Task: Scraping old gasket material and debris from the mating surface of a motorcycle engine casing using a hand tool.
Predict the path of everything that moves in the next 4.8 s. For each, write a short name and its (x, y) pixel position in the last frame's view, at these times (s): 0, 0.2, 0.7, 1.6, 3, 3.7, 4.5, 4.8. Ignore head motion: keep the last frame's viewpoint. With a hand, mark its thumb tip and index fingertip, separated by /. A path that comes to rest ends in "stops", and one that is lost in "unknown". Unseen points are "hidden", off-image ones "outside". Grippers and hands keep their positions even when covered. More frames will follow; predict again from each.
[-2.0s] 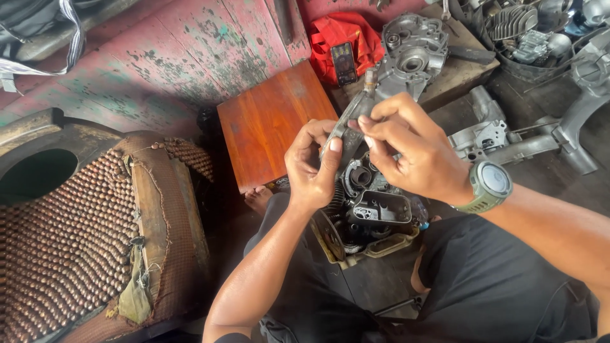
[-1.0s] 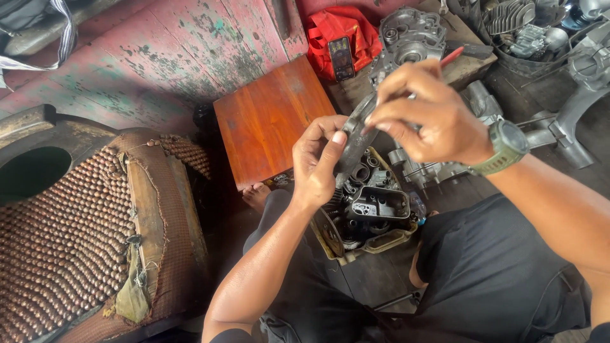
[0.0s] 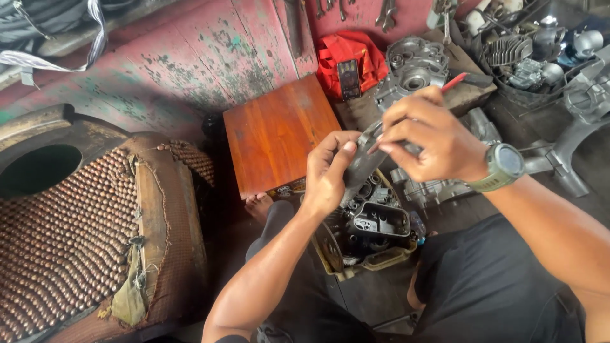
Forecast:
round gray metal engine cover: (365, 160) (363, 168) (369, 165) (371, 156) (379, 142) (380, 142) (378, 133) (380, 142)
red-handled scraper tool: (417, 112) (409, 125) (418, 115) (421, 121) (434, 113) (428, 122) stops
left hand: (349, 140)/(363, 138) (361, 142)/(370, 145) (368, 142)/(368, 153) (369, 148)/(368, 166) (365, 148)/(368, 164) (368, 143)/(379, 152) (364, 138)/(368, 158) (364, 138)/(366, 164)
right hand: (378, 144)/(386, 143) (368, 160)/(374, 163) (381, 147)/(388, 144) (383, 151)/(391, 147) (394, 137)/(406, 133) (388, 145)/(399, 142) (386, 142)/(398, 141) (386, 148)/(399, 146)

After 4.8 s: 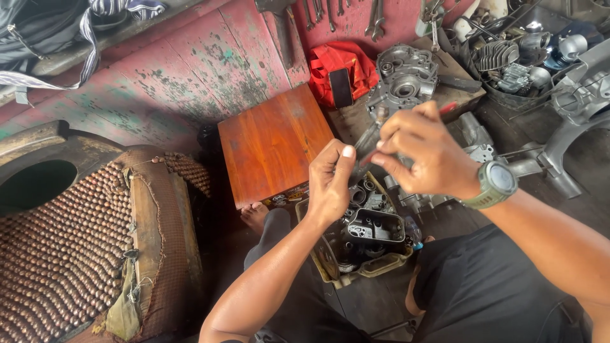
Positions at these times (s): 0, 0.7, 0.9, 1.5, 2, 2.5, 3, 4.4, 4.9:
red-handled scraper tool: (410, 133) (416, 119) (405, 132) (412, 130) (406, 139) (420, 121) (408, 137) (418, 126) (415, 136)
right hand: (371, 156)/(383, 155) (380, 138)/(393, 135) (369, 153)/(380, 153) (375, 148)/(386, 150) (371, 158)/(382, 157) (385, 134)/(398, 133) (373, 157)/(384, 157) (386, 137)/(395, 137) (378, 151)/(387, 148)

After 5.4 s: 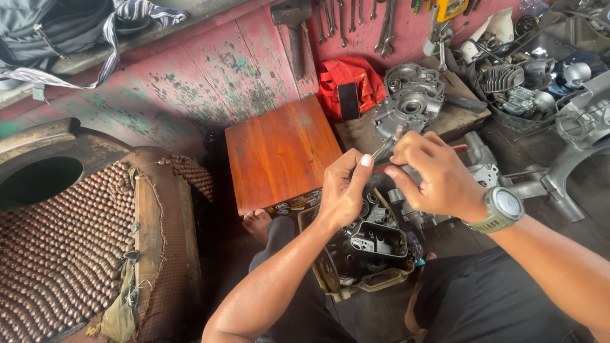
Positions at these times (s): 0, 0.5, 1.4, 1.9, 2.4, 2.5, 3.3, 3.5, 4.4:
round gray metal engine cover: (379, 167) (382, 163) (392, 163) (394, 159) (391, 157) (392, 157) (386, 154) (379, 149) (358, 147)
red-handled scraper tool: (421, 158) (432, 149) (439, 147) (445, 140) (436, 151) (446, 139) (443, 139) (425, 147) (416, 139)
left hand: (367, 155)/(365, 183) (367, 154)/(367, 182) (381, 151)/(378, 178) (378, 150)/(375, 177) (378, 148)/(376, 174) (379, 148)/(375, 174) (374, 153)/(372, 172) (365, 151)/(365, 170) (349, 160)/(339, 179)
right hand: (389, 168)/(395, 167) (400, 156)/(408, 153) (405, 153)/(406, 150) (414, 145)/(415, 142) (401, 159)/(404, 158) (414, 140)/(419, 138) (406, 151)/(409, 153) (388, 158)/(394, 159) (381, 149)/(391, 149)

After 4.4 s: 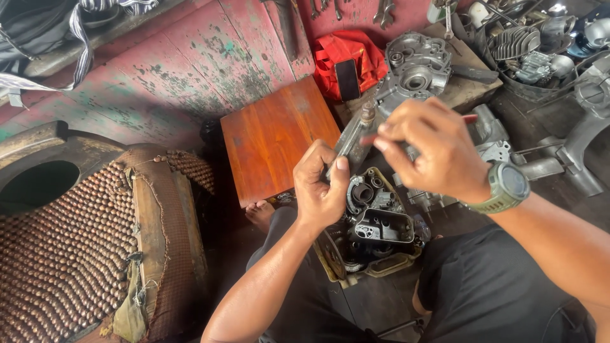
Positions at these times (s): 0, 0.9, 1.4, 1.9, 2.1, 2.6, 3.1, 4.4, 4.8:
round gray metal engine cover: (353, 143) (329, 136) (328, 138) (326, 140) (333, 139) (348, 144) (351, 144) (361, 157) (364, 161)
red-handled scraper tool: (417, 130) (399, 132) (401, 119) (401, 122) (407, 101) (407, 118) (422, 96) (429, 106) (420, 107)
left hand: (342, 159)/(334, 178) (352, 158)/(335, 170) (356, 160)/(338, 173) (353, 156)/(338, 168) (348, 159)/(334, 174) (343, 152)/(330, 175) stops
right hand: (379, 142)/(390, 141) (386, 140)/(395, 138) (393, 124)/(398, 124) (396, 126)/(408, 130) (405, 104)/(416, 106) (387, 129)/(395, 133) (406, 102)/(413, 105) (406, 119)/(416, 123) (391, 123)/(407, 130)

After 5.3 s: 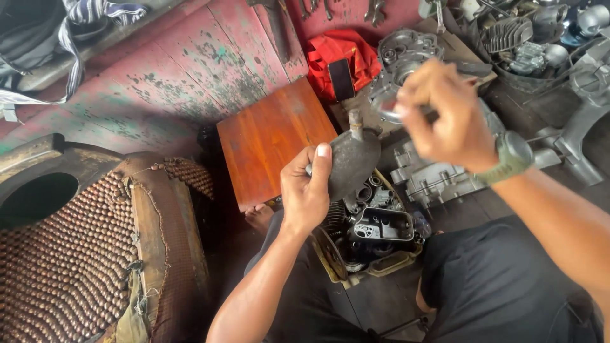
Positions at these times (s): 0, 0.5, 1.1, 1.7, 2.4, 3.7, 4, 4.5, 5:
round gray metal engine cover: (351, 162) (354, 165) (352, 164) (365, 163) (324, 158) (336, 152) (345, 148) stops
red-handled scraper tool: (424, 98) (408, 105) (399, 123) (395, 139) (373, 138) (390, 146) (397, 151) (401, 145) (402, 148)
left hand: (325, 149)/(311, 182) (320, 149)/(308, 179) (308, 138)/(317, 162) (357, 165)/(352, 141) (326, 180)/(314, 176) (344, 182)/(327, 177) (353, 180)/(337, 175) (351, 179)/(334, 176) (349, 183)/(333, 178)
right hand: (402, 103)/(409, 109) (400, 109)/(396, 100) (387, 135)/(375, 131) (366, 137)/(367, 136) (347, 152)/(346, 144) (357, 156)/(370, 158) (366, 166)/(378, 163) (370, 154)/(382, 148) (367, 159)/(381, 163)

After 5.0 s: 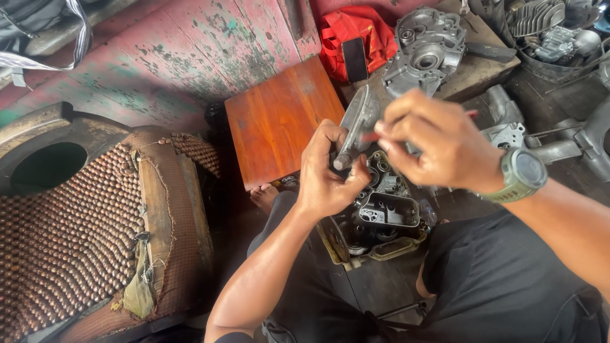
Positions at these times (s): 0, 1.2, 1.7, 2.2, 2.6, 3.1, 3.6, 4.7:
round gray metal engine cover: (357, 124) (361, 133) (360, 131) (355, 127) (345, 120) (342, 107) (341, 107) (345, 114)
red-handled scraper tool: (419, 126) (428, 100) (422, 109) (419, 119) (431, 105) (437, 103) (442, 100) (434, 101)
left hand: (361, 160)/(344, 153) (363, 158)/(344, 159) (365, 162)/(346, 157) (361, 163)/(343, 155) (361, 157)/(349, 151) (337, 166)/(358, 143) stops
right hand: (380, 135)/(395, 141) (389, 123)/(396, 133) (384, 136)/(399, 145) (378, 143)/(381, 149) (393, 122)/(400, 125) (402, 124)/(396, 126) (396, 129)/(392, 143) (392, 125)/(391, 137)

